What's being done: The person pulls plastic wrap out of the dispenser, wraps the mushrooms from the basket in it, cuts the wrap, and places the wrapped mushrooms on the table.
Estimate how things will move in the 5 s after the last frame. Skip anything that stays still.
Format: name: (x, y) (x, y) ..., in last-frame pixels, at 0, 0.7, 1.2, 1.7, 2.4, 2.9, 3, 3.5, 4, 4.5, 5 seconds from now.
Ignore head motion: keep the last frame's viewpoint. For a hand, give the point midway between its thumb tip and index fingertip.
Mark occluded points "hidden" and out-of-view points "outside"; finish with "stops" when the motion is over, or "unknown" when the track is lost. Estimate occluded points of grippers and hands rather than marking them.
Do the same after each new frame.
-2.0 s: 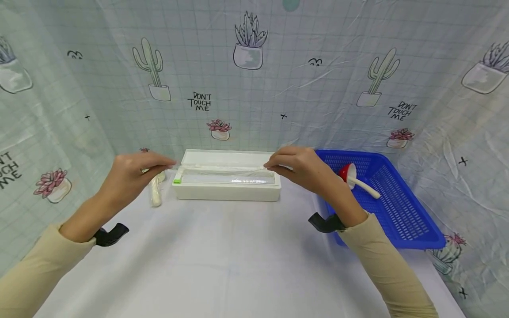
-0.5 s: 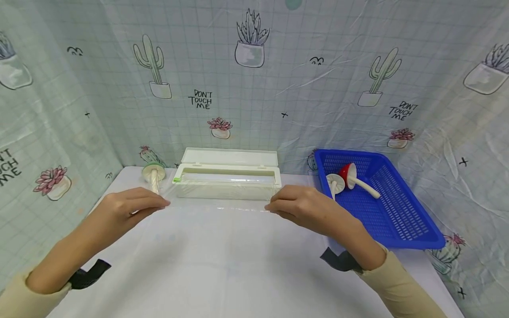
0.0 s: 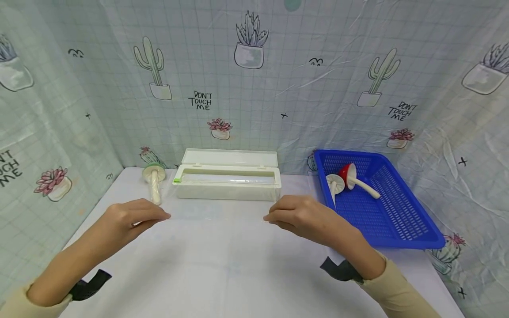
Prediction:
clear plastic wrap sheet: (221, 202) (222, 220) (224, 224) (225, 226) stops
left hand: (160, 222) (169, 253) (173, 258) (181, 255) (177, 246) stops
right hand: (269, 224) (263, 255) (262, 263) (258, 269) (255, 258) (260, 252) (261, 254) (266, 263) (273, 259) (295, 234) (327, 186)

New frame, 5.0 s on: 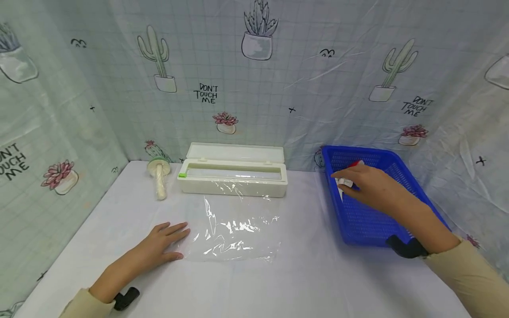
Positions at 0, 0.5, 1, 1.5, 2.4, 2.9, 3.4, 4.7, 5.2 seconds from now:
red-capped toy mushroom: (357, 165) (357, 165) (357, 165) (361, 174) (366, 176) (367, 174) (368, 170) (361, 167) (346, 172)
right hand: (336, 184) (355, 163) (351, 166) (355, 165) (360, 176) (360, 176) (360, 171) (351, 172) (336, 180)

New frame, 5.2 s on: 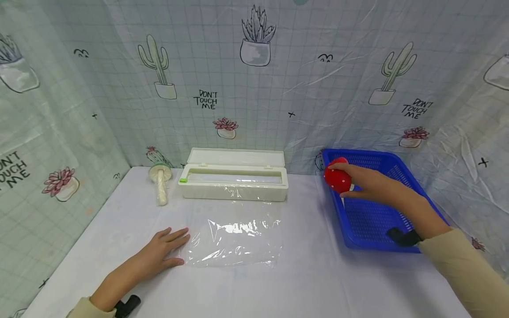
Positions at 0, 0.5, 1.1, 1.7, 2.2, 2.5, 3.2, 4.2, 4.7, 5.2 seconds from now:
clear plastic wrap sheet: (234, 230) (234, 230) (234, 230) (234, 230) (234, 230) (234, 230) (229, 241) (231, 243) (236, 237) (237, 240)
red-capped toy mushroom: (342, 178) (311, 186) (270, 201) (220, 220) (210, 223) (209, 224) (215, 220) (215, 224) stops
left hand: (185, 251) (186, 252) (186, 251) (186, 251) (187, 250) (185, 250) (181, 253) (193, 249) (204, 227) (216, 216)
right hand: (336, 183) (306, 193) (265, 209) (215, 227) (203, 230) (200, 230) (207, 225) (207, 229) (210, 224) (217, 223)

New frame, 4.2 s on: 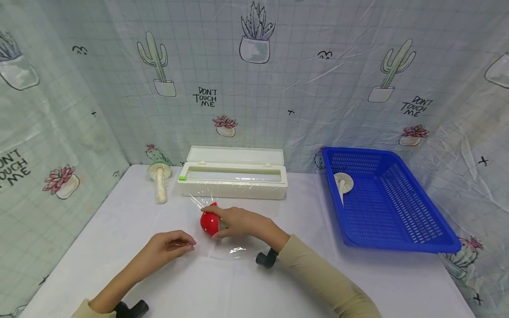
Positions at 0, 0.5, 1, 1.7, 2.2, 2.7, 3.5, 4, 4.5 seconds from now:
clear plastic wrap sheet: (227, 241) (233, 235) (234, 238) (237, 215) (232, 209) (234, 200) (235, 198) (237, 187) (236, 180)
red-capped toy mushroom: (214, 222) (216, 221) (218, 222) (221, 216) (220, 212) (227, 208) (229, 203) (224, 193) (224, 181)
left hand: (192, 247) (204, 225) (215, 214) (208, 212) (213, 213) (214, 206) (219, 206) (214, 190) (208, 182)
right hand: (206, 226) (210, 222) (216, 220) (255, 252) (253, 235) (245, 203) (241, 199) (251, 192) (246, 179)

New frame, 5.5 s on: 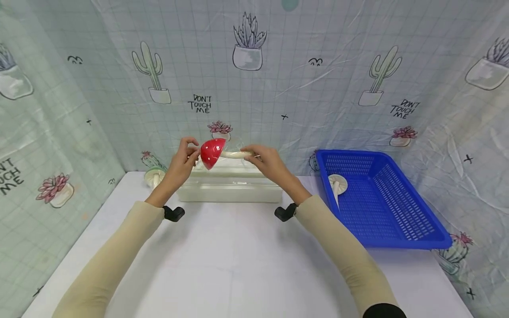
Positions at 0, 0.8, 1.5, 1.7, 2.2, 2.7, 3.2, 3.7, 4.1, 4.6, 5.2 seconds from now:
clear plastic wrap sheet: (230, 164) (230, 157) (228, 151) (228, 150) (228, 144) (228, 138) (228, 134) (227, 129) (230, 135) (232, 164) (232, 200)
red-capped toy mushroom: (220, 154) (222, 141) (219, 132) (219, 129) (219, 121) (218, 113) (217, 105) (215, 96) (216, 110) (218, 157) (217, 214)
left hand: (197, 147) (196, 138) (193, 130) (192, 126) (192, 118) (190, 109) (191, 95) (187, 84) (185, 96) (190, 150) (194, 211)
right hand: (241, 155) (242, 145) (241, 136) (241, 133) (243, 125) (244, 118) (243, 110) (245, 103) (247, 113) (250, 150) (244, 204)

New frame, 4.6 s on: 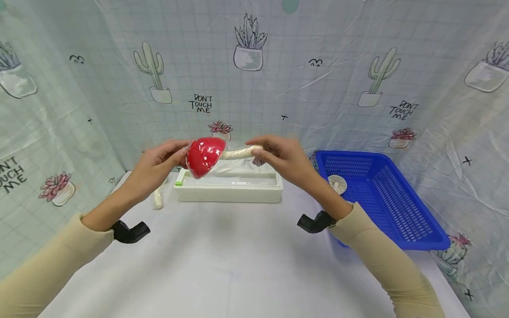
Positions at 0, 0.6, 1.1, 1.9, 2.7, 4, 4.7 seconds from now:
clear plastic wrap sheet: (231, 163) (230, 198) (230, 213) (230, 216) (229, 210) (230, 204) (232, 201)
red-capped toy mushroom: (216, 156) (215, 212) (217, 229) (222, 235) (218, 233) (222, 223) (218, 219)
left hand: (189, 149) (193, 209) (204, 233) (204, 232) (198, 232) (203, 223) (199, 224)
right hand: (248, 150) (243, 202) (239, 234) (245, 232) (223, 235) (220, 221) (215, 219)

